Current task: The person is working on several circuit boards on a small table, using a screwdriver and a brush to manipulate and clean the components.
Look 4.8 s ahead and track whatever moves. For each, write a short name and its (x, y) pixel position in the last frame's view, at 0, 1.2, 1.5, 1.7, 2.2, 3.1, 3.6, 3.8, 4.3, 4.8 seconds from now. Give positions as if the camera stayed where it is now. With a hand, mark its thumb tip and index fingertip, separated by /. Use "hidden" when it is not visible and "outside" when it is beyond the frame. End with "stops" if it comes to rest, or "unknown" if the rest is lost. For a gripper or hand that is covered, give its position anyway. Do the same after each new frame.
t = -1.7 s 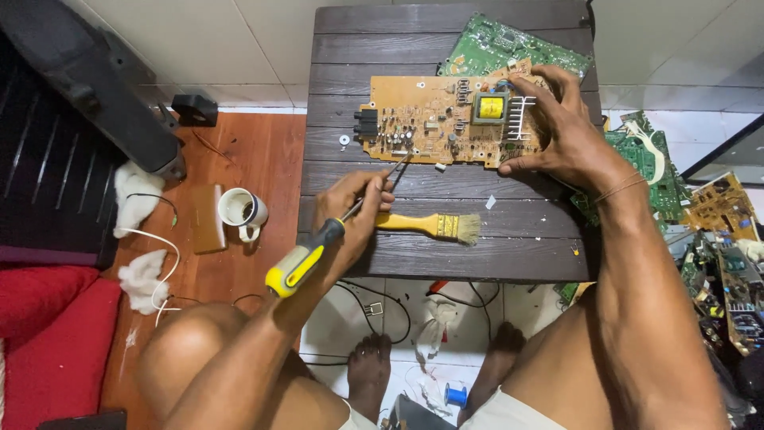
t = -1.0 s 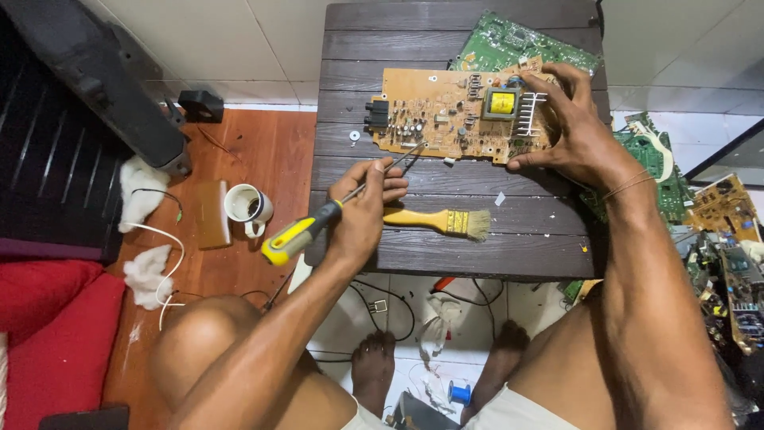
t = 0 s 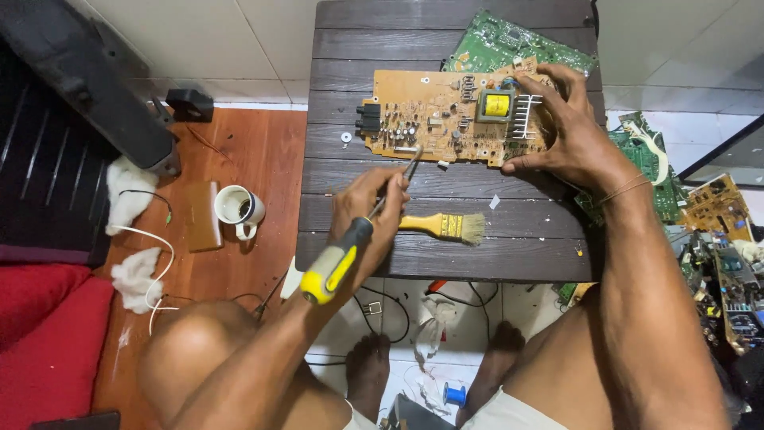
yellow and grey screwdriver: (356, 233) (365, 221) (372, 227) (373, 223) (403, 234) (402, 230) (400, 227) (401, 228) (405, 227) (397, 218)
left hand: (400, 182)/(407, 172) (410, 170)/(417, 168) (415, 174)/(421, 173) (417, 171)/(422, 169) (430, 176)/(426, 175) (427, 173)/(424, 179) (426, 173)/(426, 174) (429, 173)/(431, 176) (432, 174)/(436, 167) (429, 166)/(432, 166)

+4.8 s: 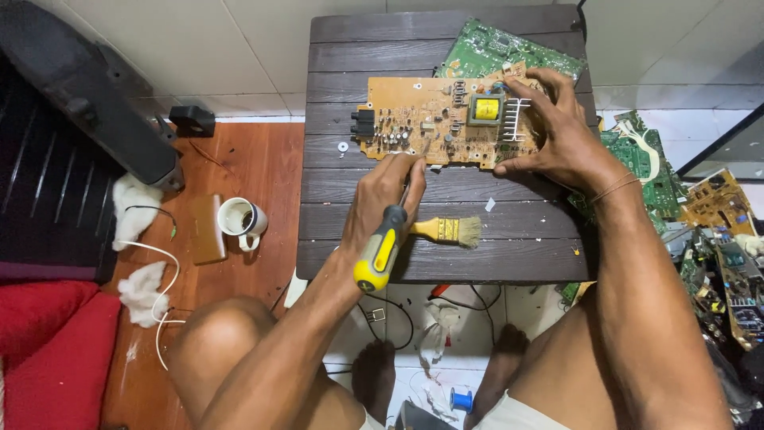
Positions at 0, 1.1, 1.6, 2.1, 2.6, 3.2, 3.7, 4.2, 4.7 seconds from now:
yellow and grey screwdriver: (393, 220) (392, 215) (396, 214) (366, 214) (302, 136) (353, 157) (349, 154) (354, 143) (354, 143)
yellow-handled paintbrush: (431, 228) (431, 228) (431, 228) (431, 228) (431, 228) (431, 228) (431, 228) (431, 228) (419, 195)
left hand: (422, 168)/(425, 168) (423, 166)/(423, 171) (424, 164)/(423, 171) (410, 147)/(405, 170) (297, 149)/(303, 154) (352, 156)/(338, 154) (348, 164)/(336, 154) (379, 177)/(365, 155) (406, 209)/(390, 193)

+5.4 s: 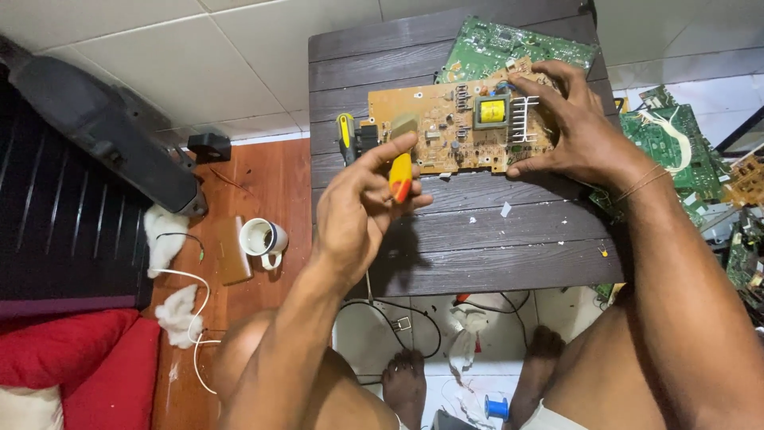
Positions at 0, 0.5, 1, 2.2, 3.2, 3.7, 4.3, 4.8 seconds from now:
yellow-handled paintbrush: (402, 161) (403, 163) (405, 153) (381, 119) (386, 119) (380, 118) (370, 103) (371, 118)
left hand: (383, 190)/(410, 139) (412, 151)/(417, 152) (417, 137)/(408, 141) (399, 103)/(396, 110) (400, 106)/(402, 114) (398, 107)/(396, 114) (378, 88)/(383, 92) (387, 104)/(389, 122)

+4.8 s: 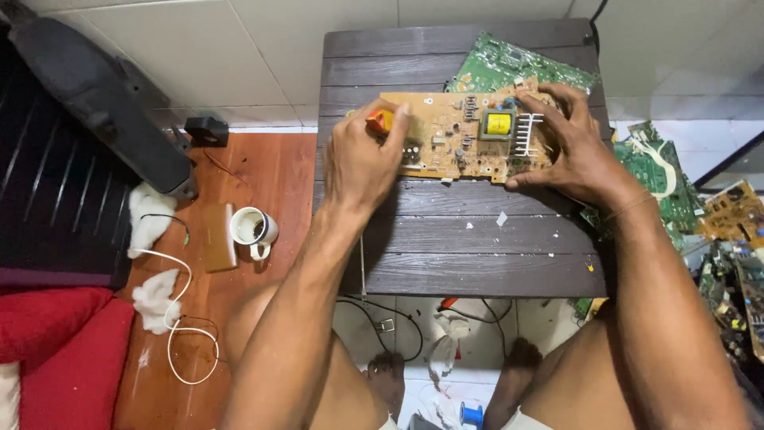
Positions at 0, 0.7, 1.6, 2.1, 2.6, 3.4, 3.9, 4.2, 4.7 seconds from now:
yellow-handled paintbrush: (388, 122) (381, 128) (390, 125) (454, 167) (457, 174) (461, 162) (429, 156) (427, 157) (417, 158)
left hand: (404, 110)/(402, 128) (396, 118)/(383, 126) (402, 113)/(400, 114) (462, 149)/(456, 137) (480, 161)/(470, 154) (478, 144)/(472, 137) (445, 153)/(439, 153) (436, 148)/(428, 150) (432, 153)/(419, 163)

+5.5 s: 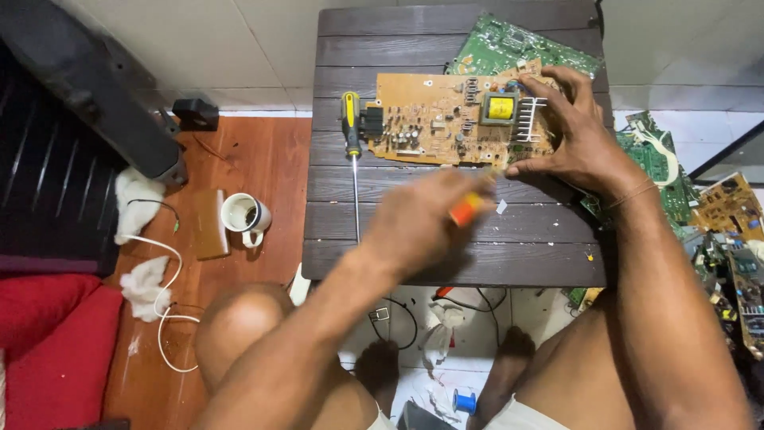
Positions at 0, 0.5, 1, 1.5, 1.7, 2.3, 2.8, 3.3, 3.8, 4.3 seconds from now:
yellow and grey screwdriver: (353, 150) (353, 150) (357, 153) (313, 109) (340, 137) (403, 178) (403, 182) (430, 206) (419, 198) (350, 159)
yellow-handled paintbrush: (475, 201) (489, 223) stops
left hand: (485, 209)/(484, 189) (454, 223)/(478, 191) (363, 154)/(344, 175) (369, 105)/(342, 125) (379, 98)/(360, 114) (420, 141)/(418, 156) (421, 148)/(412, 168) (439, 166)/(434, 174) (431, 154)/(430, 169) (375, 118)/(389, 118)

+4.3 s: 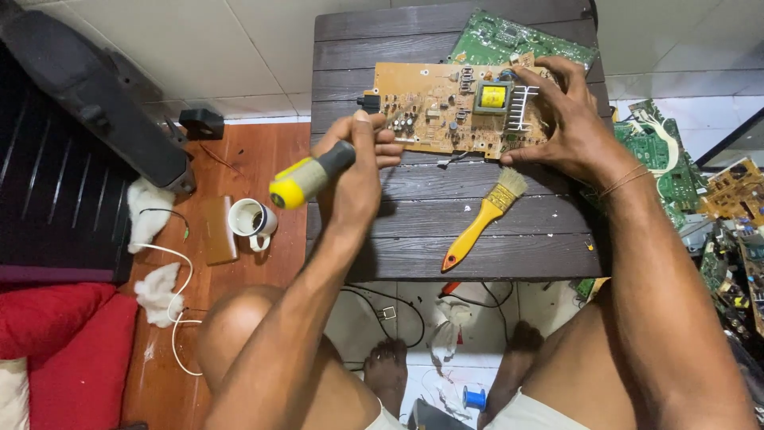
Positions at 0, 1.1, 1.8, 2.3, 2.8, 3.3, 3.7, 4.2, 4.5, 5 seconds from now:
yellow and grey screwdriver: (339, 156) (404, 173) (416, 181) (414, 182) (407, 174) (398, 173) (424, 193) (415, 191) stops
left hand: (365, 116)/(380, 116) (421, 133)/(419, 149) (432, 142)/(432, 153) (429, 140)/(429, 151) (424, 133)/(423, 151) (417, 133)/(420, 151) (435, 151)/(441, 147) (427, 146)/(428, 156) stops

